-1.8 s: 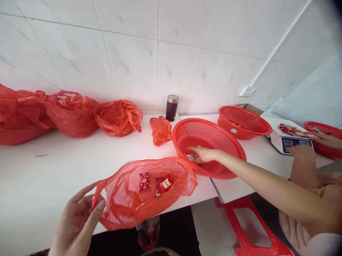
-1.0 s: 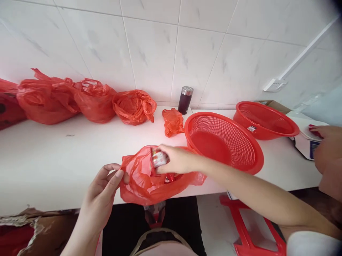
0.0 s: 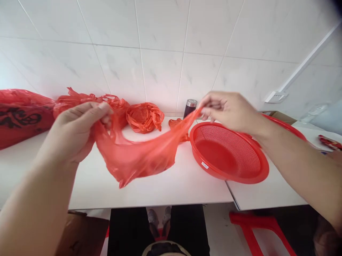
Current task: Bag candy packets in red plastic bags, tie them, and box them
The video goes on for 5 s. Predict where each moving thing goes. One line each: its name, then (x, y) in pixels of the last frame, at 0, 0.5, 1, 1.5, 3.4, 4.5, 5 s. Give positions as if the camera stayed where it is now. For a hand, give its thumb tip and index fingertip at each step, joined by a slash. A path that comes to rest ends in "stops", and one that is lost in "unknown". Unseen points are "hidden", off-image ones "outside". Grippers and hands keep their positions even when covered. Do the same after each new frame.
red plastic bag: (142, 155) (148, 146) (139, 159) (135, 144) (152, 154) (156, 163) (156, 163)
left hand: (109, 107)/(109, 117) (133, 103)/(138, 96) (141, 109)/(140, 122) (136, 105)/(138, 118) (137, 135)/(146, 136) (145, 156)/(150, 152) (145, 153)/(150, 150)
right hand: (198, 118)/(195, 118) (176, 101)/(172, 101) (146, 114)/(148, 112) (147, 104)/(148, 108) unknown

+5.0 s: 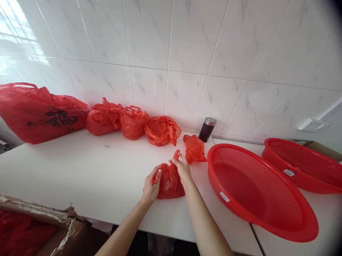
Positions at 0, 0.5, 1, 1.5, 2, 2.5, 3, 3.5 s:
red plastic bag: (169, 181) (169, 185) (166, 177) (163, 184) (162, 182) (166, 175) (165, 176) (57, 179)
left hand: (160, 170)/(165, 166) (159, 186)/(162, 193) (153, 168)/(158, 162) (151, 166)/(155, 165) (135, 161)/(137, 164) (172, 163)/(171, 166) (165, 154)/(165, 157) (37, 161)/(52, 154)

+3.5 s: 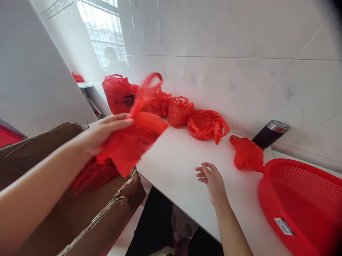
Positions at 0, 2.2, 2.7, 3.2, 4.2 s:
red plastic bag: (134, 139) (148, 119) stops
red plastic bag: (247, 154) (247, 154) (247, 154) (248, 161) (253, 202)
right hand: (204, 166)/(202, 166) outside (235, 221)/(229, 221) unknown

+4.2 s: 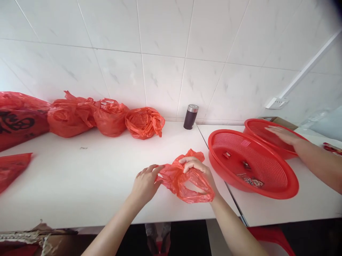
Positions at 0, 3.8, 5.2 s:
red plastic bag: (186, 179) (182, 207) (185, 201)
bunch of dark red candy packets: (252, 182) (252, 182) (168, 189)
left hand: (159, 178)/(165, 168) (150, 198)/(151, 178) (159, 192)/(155, 169)
right hand: (183, 176)/(183, 176) (235, 167)/(223, 154) (174, 188)/(168, 180)

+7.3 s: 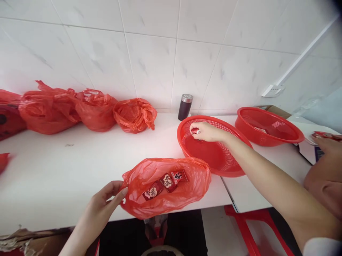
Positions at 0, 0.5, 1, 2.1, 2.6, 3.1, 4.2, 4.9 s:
red plastic bag: (166, 187) (163, 188) (162, 186) (147, 186) (135, 183) (129, 162) (143, 157) (148, 179)
bunch of dark red candy packets: (166, 183) (166, 183) (166, 183) (157, 185) hidden hidden hidden hidden
small red and white wrapped candies: (195, 131) hidden hidden (166, 183) hidden hidden hidden hidden
left hand: (128, 189)/(129, 187) (123, 190)/(126, 193) (122, 185)/(128, 171) (98, 187)/(100, 184) (55, 124)/(57, 134) (71, 104)/(76, 114) (114, 128)/(111, 114) (138, 179)/(131, 187)
right hand: (194, 139)/(191, 139) (192, 144)/(189, 138) (194, 145)/(192, 139) (195, 188)/(198, 182) (218, 130)/(199, 131) (203, 111)/(187, 115) (192, 128)/(179, 134) (168, 178)/(161, 183)

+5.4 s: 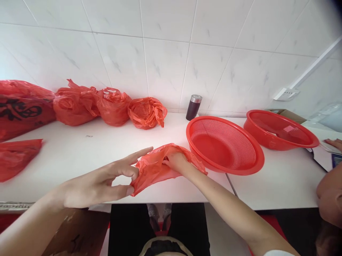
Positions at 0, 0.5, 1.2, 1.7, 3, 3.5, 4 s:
red plastic bag: (160, 167) (159, 165) (155, 153) (147, 148) (151, 158) (158, 176) (158, 153)
bunch of dark red candy packets: hidden hidden hidden hidden (169, 159) (144, 169) hidden
left hand: (130, 189)/(137, 189) (124, 187)/(135, 187) (89, 117)/(97, 118) (93, 104)/(102, 101) unknown

